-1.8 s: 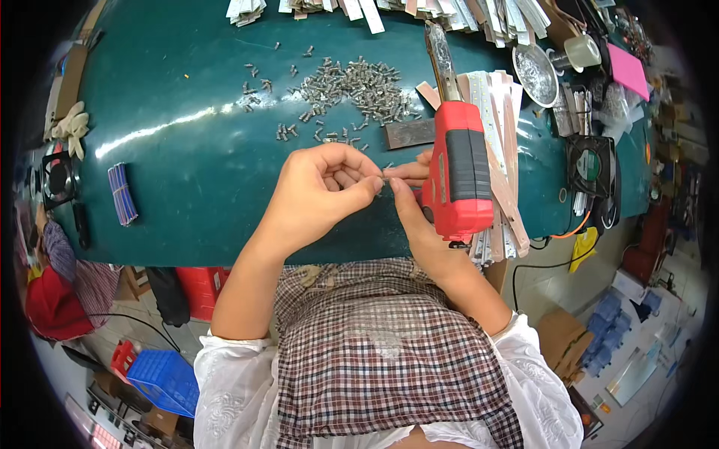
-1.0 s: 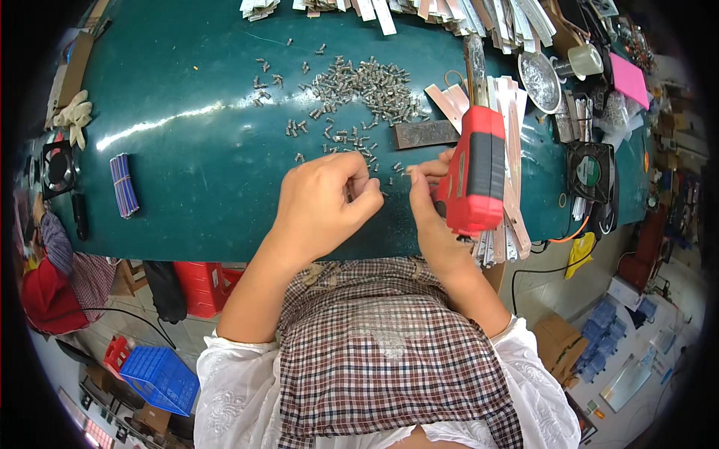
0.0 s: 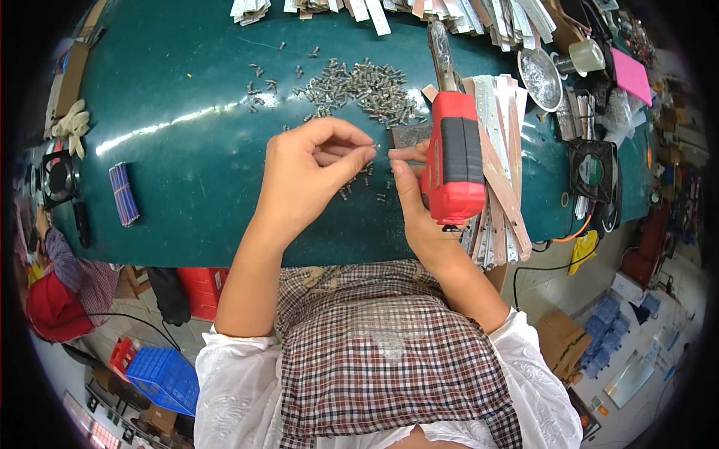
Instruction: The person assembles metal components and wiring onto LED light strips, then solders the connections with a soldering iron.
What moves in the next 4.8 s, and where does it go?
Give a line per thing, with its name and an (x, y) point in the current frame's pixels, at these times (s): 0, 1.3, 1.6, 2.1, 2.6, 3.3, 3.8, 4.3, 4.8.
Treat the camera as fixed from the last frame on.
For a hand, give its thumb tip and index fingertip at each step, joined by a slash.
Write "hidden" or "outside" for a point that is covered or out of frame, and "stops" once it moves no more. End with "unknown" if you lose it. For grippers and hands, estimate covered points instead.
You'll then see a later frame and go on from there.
red soldering gun: (455, 152) (470, 149) (486, 157) (485, 154) (481, 150) (484, 143) (470, 143) (486, 141) (516, 163)
left hand: (364, 152)/(360, 141) (352, 134)/(348, 125) (367, 120)/(364, 114) (372, 124)/(368, 116) (360, 127)/(359, 117) (384, 153)/(380, 147) (376, 156)/(371, 152) (337, 114)/(351, 98) (315, 126)/(323, 109)
right hand: (391, 172)/(419, 150) (392, 172)/(432, 136) (407, 175)/(437, 140) (411, 169)/(444, 141) (410, 168)/(443, 141) (407, 165)/(441, 134) (397, 164)/(432, 133) (413, 162)/(441, 129) (444, 173)/(469, 145)

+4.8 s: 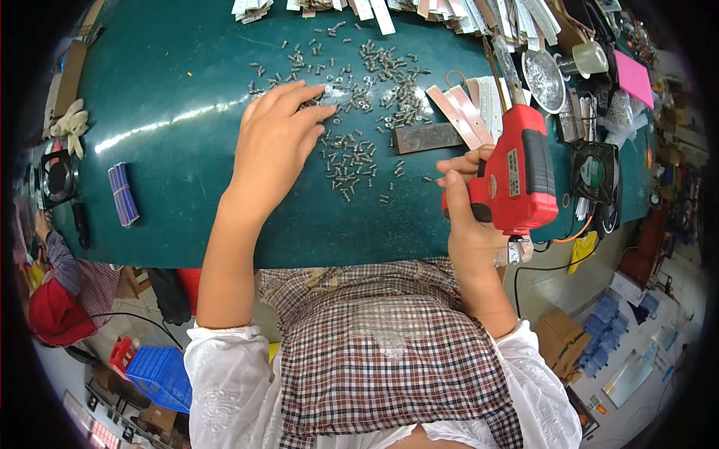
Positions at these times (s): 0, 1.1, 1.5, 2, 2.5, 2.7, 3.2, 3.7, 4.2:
red soldering gun: (520, 166) (533, 178) (542, 187) (540, 182) (537, 186) (537, 188) (537, 191) (556, 206) (515, 171)
left hand: (318, 126)/(326, 109) (345, 63)/(353, 58) (331, 28)/(345, 13) (323, 36)/(339, 28) (355, 54)/(377, 25) (358, 61)/(381, 42) (340, 106)/(356, 108) (420, 71)/(419, 66) (422, 138)/(414, 132)
right hand: (448, 176)/(474, 147) (463, 185)/(486, 160) (469, 192)/(496, 166) (470, 188)/(495, 161) (468, 191)/(493, 167) (467, 193)/(491, 168) (468, 195)/(492, 170) (484, 202)/(509, 182) (452, 186)/(478, 159)

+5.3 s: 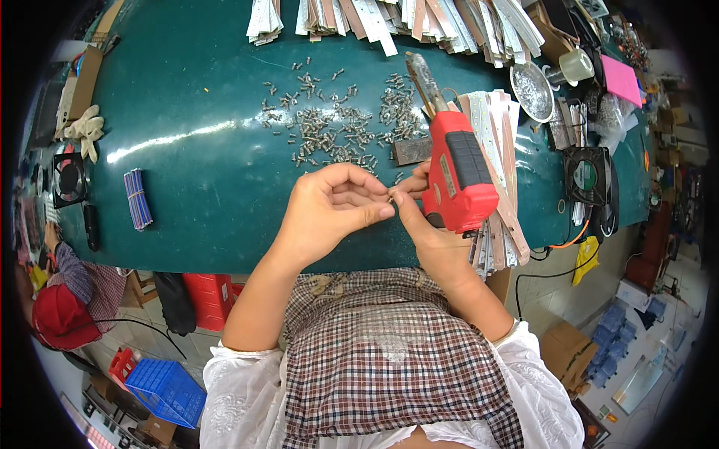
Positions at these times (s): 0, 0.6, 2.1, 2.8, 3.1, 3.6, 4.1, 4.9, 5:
red soldering gun: (458, 168) (461, 161) (457, 186) (434, 197) (444, 181) (476, 178) (474, 183) (451, 179) (443, 177)
left hand: (385, 201)/(379, 193) (360, 171)/(358, 162) (350, 209)/(344, 204) (371, 211)/(368, 201) (351, 201)/(345, 200) (325, 194)/(324, 188) (338, 198)/(337, 186) (348, 188)/(339, 165) (356, 194)/(347, 171)
right hand: (395, 198)/(418, 164) (406, 184)/(428, 159) (406, 209)/(422, 186) (384, 220)/(408, 191) (399, 207)/(419, 180) (420, 197)/(441, 171) (419, 203)/(440, 177) (397, 204)/(412, 184) (386, 205)/(408, 178)

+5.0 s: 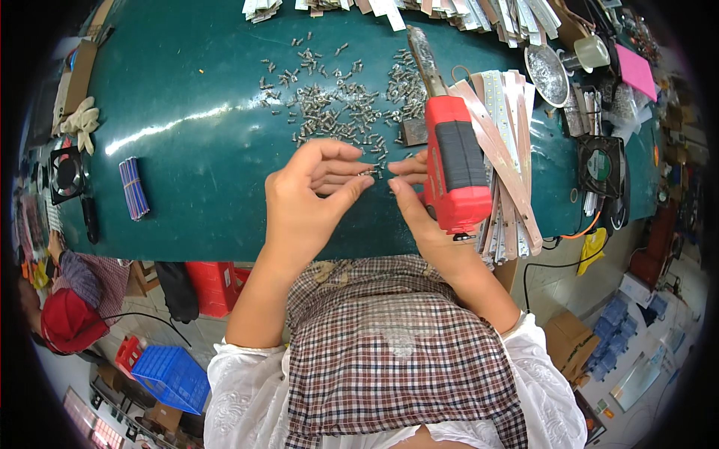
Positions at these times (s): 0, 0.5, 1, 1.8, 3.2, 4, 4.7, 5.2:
red soldering gun: (455, 159) (443, 165) (441, 171) (471, 161) (476, 159) (519, 194) (547, 212) (549, 214)
left hand: (362, 177)/(351, 152) (371, 185)/(366, 170) (380, 191)/(369, 171) (354, 183)/(351, 174) (321, 140)/(318, 128) (333, 160)/(328, 154) (324, 148)/(322, 142) (311, 125)/(303, 119)
right hand: (394, 189)/(418, 160) (387, 191)/(416, 157) (387, 191)/(417, 157) (405, 185)/(434, 156) (415, 181)/(435, 159) (438, 210)/(465, 180) (461, 222)/(491, 192) (464, 222)/(494, 194)

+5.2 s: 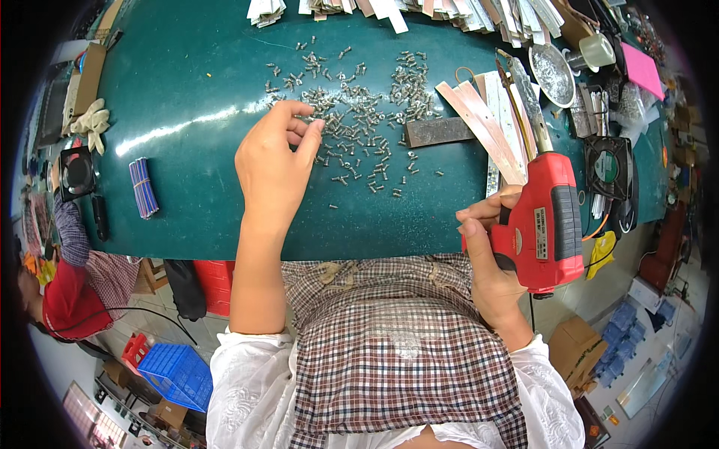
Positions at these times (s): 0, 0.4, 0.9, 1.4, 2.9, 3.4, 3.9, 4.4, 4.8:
red soldering gun: (552, 216) (590, 245) (594, 260) (587, 256) (483, 166) (490, 172) (492, 169) (503, 178) (506, 177)
left hand: (315, 128)/(307, 121) (334, 152)/(329, 146) (297, 131)/(292, 125) (303, 106)/(298, 105) (386, 201)/(382, 185) (384, 197)/(382, 190) (386, 201)/(377, 195) (392, 200)/(380, 196) (404, 210)/(390, 188)
right hand: (465, 224)/(495, 195) (502, 239)/(534, 215) (523, 249)/(556, 228) (514, 251)/(544, 229) (409, 191)/(441, 155) (406, 197)/(439, 156) (405, 205)/(441, 158) (406, 211)/(447, 161) (409, 209)/(450, 161)

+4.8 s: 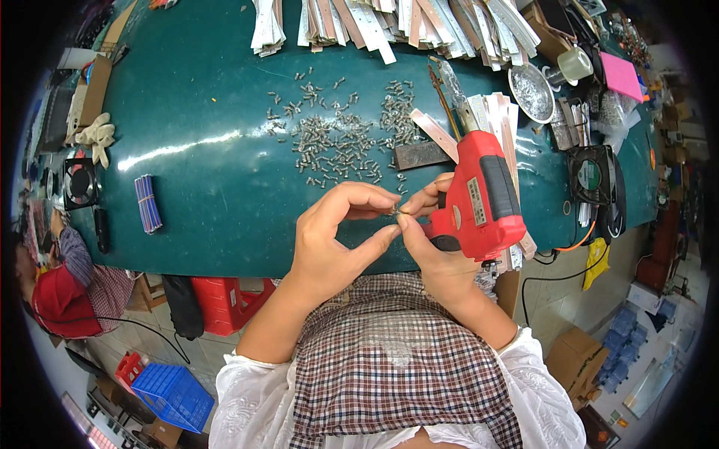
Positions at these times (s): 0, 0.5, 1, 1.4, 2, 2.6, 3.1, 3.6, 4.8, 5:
red soldering gun: (485, 191) (489, 193) (485, 202) (487, 203) (489, 202) (488, 201) (487, 199) (488, 195) (611, 285) (530, 203)
left hand: (395, 226)/(382, 205) (388, 223)/(385, 210) (384, 213)/(384, 227) (384, 209)/(388, 224) (390, 229)/(386, 216) (392, 233)/(389, 212) (384, 218)/(391, 206) (379, 208)/(383, 204) (447, 230)/(440, 215) (465, 235)/(461, 217)
right hand: (400, 224)/(434, 179) (401, 226)/(437, 183) (398, 233)/(429, 189) (399, 231)/(431, 190) (402, 229)/(436, 188) (402, 229)/(436, 189) (402, 225)/(435, 186) (402, 221)/(438, 182) (538, 276)/(580, 253) (515, 224)/(549, 199)

